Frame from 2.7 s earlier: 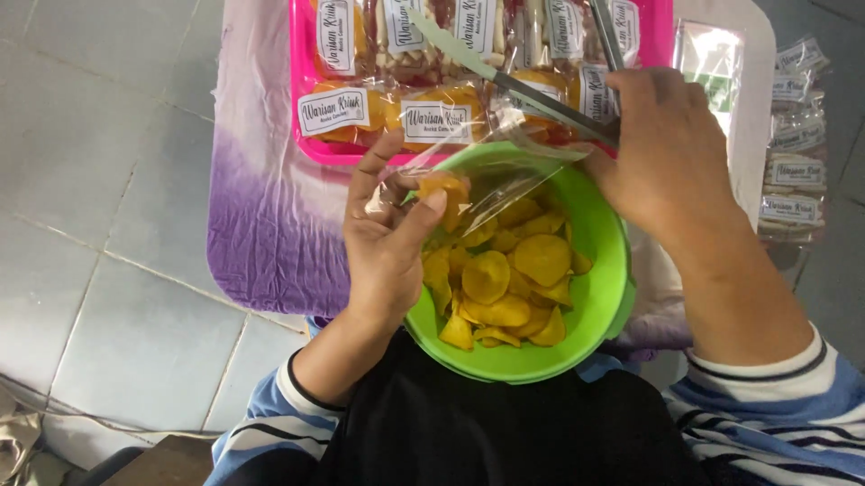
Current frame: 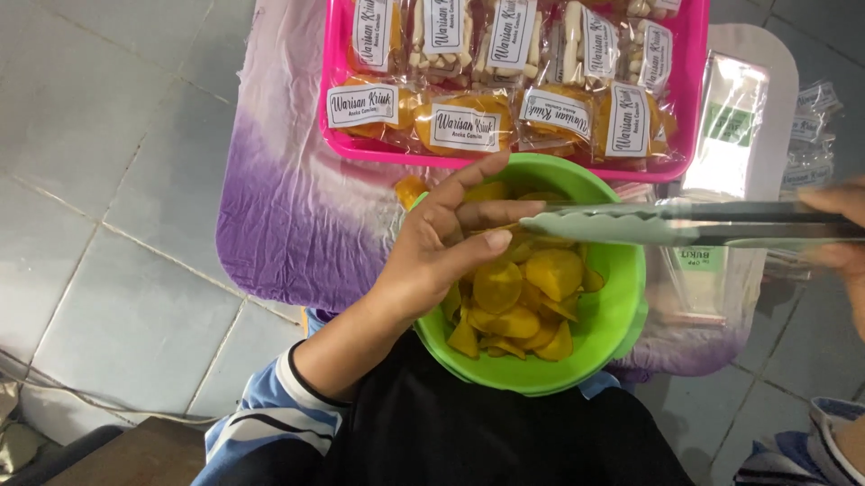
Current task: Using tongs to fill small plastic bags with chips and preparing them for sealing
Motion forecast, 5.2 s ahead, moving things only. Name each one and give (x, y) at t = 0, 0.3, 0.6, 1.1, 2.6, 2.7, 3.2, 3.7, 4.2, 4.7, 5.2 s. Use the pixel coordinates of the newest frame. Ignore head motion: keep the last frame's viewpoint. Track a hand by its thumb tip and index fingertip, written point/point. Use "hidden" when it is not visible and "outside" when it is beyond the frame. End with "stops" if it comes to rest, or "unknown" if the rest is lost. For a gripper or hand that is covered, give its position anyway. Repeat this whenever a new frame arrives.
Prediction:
metal tongs with mint-green tips: (716, 224) (698, 229) (687, 244) (670, 266) hidden (624, 216) (630, 218) (639, 198) (613, 183) (649, 213) (677, 237)
clear plastic bag with chips: (547, 227) (542, 230) (517, 205) (513, 178) (500, 145) (506, 144) (505, 144) (511, 146) (513, 144) (508, 150) (519, 150)
left hand: (506, 237)/(506, 158) (510, 245)/(512, 154) (472, 202)/(455, 138) (463, 186)/(454, 158) (443, 187)/(419, 133) (441, 186)/(419, 131) (443, 185)/(422, 131) (447, 186)/(426, 129) (448, 186)/(426, 132) (446, 187)/(425, 132) (454, 188)/(432, 131)

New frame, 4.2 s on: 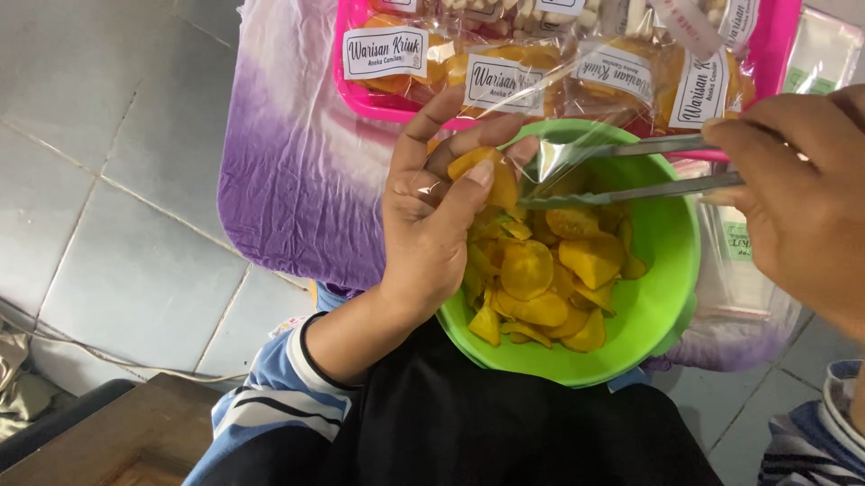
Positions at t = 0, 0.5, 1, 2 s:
metal tongs with mint-green tips: (669, 165) (700, 199) (724, 225) (689, 235)

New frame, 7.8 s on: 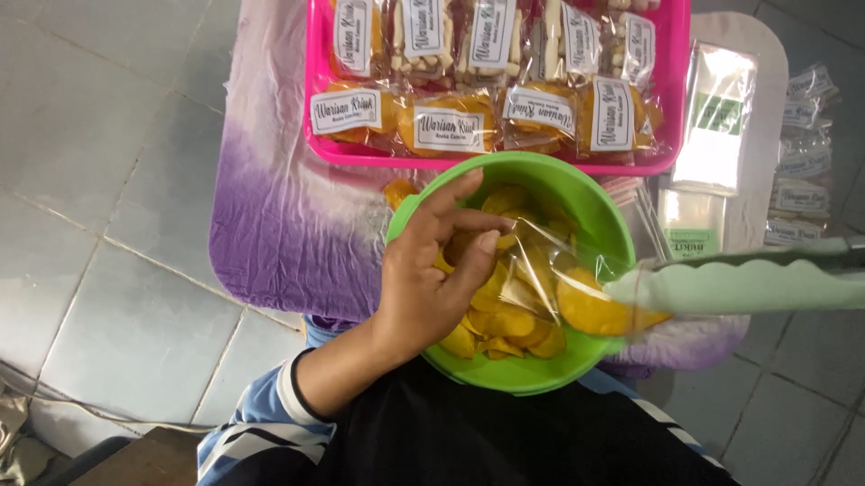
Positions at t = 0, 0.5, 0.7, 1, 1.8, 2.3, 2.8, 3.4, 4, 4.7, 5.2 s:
metal tongs with mint-green tips: hidden hidden hidden (739, 267) (704, 270) (688, 271) (734, 259) (732, 260) (717, 263) (685, 268) (727, 251)
clear plastic bag with chips: (547, 267) (547, 234) (546, 233) (555, 257) (560, 259) (563, 264) (548, 248) (551, 231) (549, 231) (532, 241) (465, 183)
long yellow chip: hidden hidden hidden (546, 262) (517, 256) (507, 256) (530, 239) (532, 234) (524, 239) (491, 235) (433, 191)
left hand: (489, 239)/(474, 177) (457, 239)/(476, 167) (465, 254)/(477, 167) (501, 267)/(495, 190) (482, 262)/(490, 230) (504, 275)/(508, 235) (482, 249)/(484, 205) (477, 245)/(482, 181) (471, 230)/(476, 191) (483, 234)/(474, 187) (418, 180)/(416, 152)

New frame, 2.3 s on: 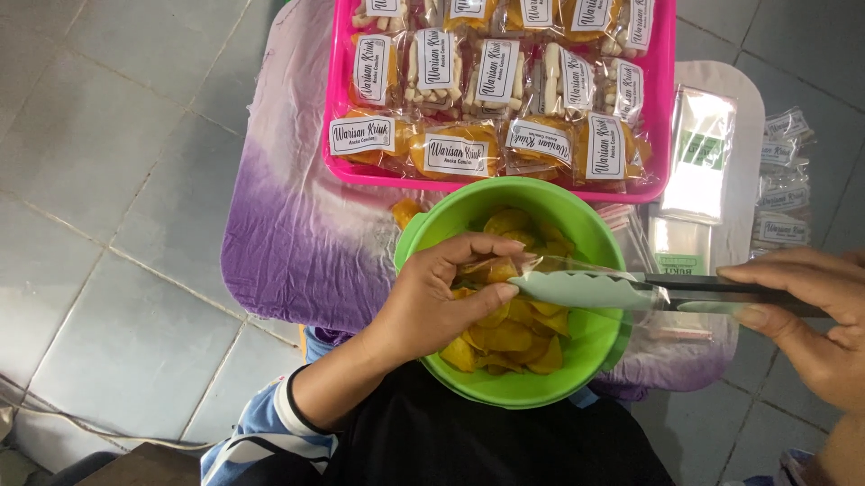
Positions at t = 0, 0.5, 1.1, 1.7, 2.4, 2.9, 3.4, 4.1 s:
metal tongs with mint-green tips: (683, 292) (725, 285) (723, 287) (710, 286) (680, 288) (719, 276) (666, 299) (663, 284)
clear plastic bag with chips: (568, 278) (555, 262) (557, 247) (555, 246) (539, 255) (478, 200) (476, 204) (468, 189)
long yellow chip: (511, 274) (529, 261) (539, 250) (532, 254) (502, 249) (448, 207) (444, 201) (432, 197)
left hand: (512, 287)/(517, 250) (493, 262)/(495, 221) (488, 258)/(493, 199) (482, 244)/(488, 208) (494, 247)/(486, 205) (435, 195)/(433, 170) (412, 182)/(416, 148) (401, 184)/(411, 150)
right hand: (738, 305)/(722, 267) (803, 310)/(793, 260) (804, 313)/(795, 266) (794, 303)/(778, 265) (722, 304)/(724, 268) (800, 326)/(804, 273) (744, 340)/(742, 288) (722, 311)/(727, 270)

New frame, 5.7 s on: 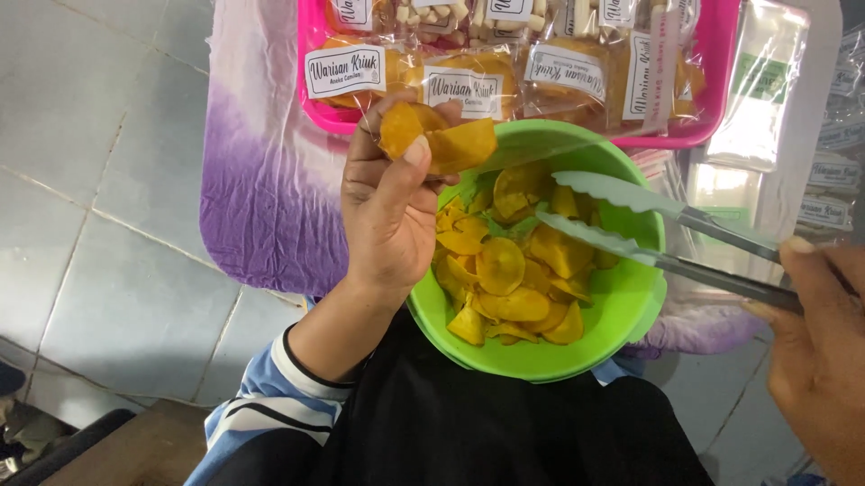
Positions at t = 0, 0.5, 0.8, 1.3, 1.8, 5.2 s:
metal tongs with mint-green tips: (703, 250) (720, 286) (733, 278) (724, 264) (754, 280) hidden
clear plastic bag with chips: (520, 115) (524, 113) (530, 118) (522, 123) (520, 127) (551, 221)
long yellow chip: (459, 146) (467, 146) (470, 147) (465, 151) (467, 151) (486, 221)
left hand: (420, 147)/(408, 100) (426, 146)/(414, 100) (429, 148)/(416, 102) (427, 148)/(416, 100) (433, 146)/(415, 99) (461, 286)/(487, 276)
right hand: (775, 308)/(791, 239) (797, 344)/(807, 278) (807, 287)/(829, 285) (809, 305)/(791, 265) (843, 329)/outside unknown

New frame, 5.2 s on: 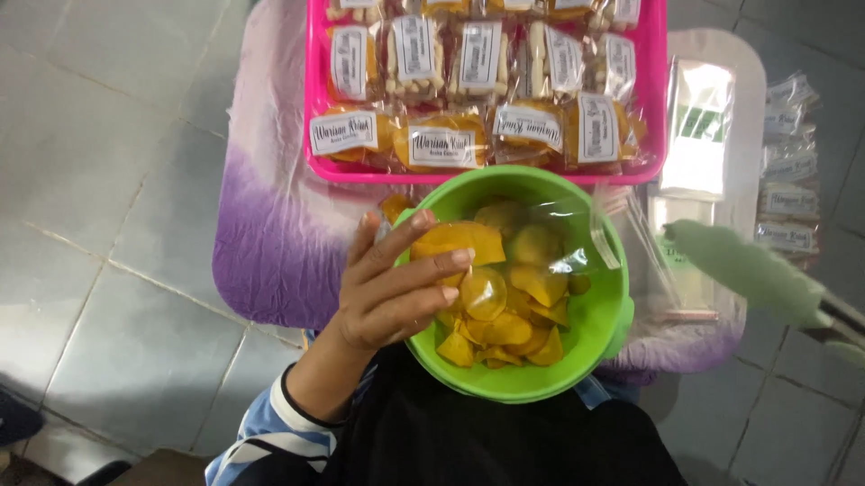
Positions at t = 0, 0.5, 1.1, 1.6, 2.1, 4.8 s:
clear plastic bag with chips: (514, 240) (487, 219) (504, 192) (463, 174) (454, 175) (548, 295)
long yellow chip: (461, 243) (460, 234) (461, 234) (454, 220) (443, 219) hidden
left hand: (442, 298)/(464, 289) (439, 248)/(422, 234) (438, 247)/(417, 209) (434, 233)/(442, 199) (469, 257)/(484, 206) (503, 318)/(527, 246)

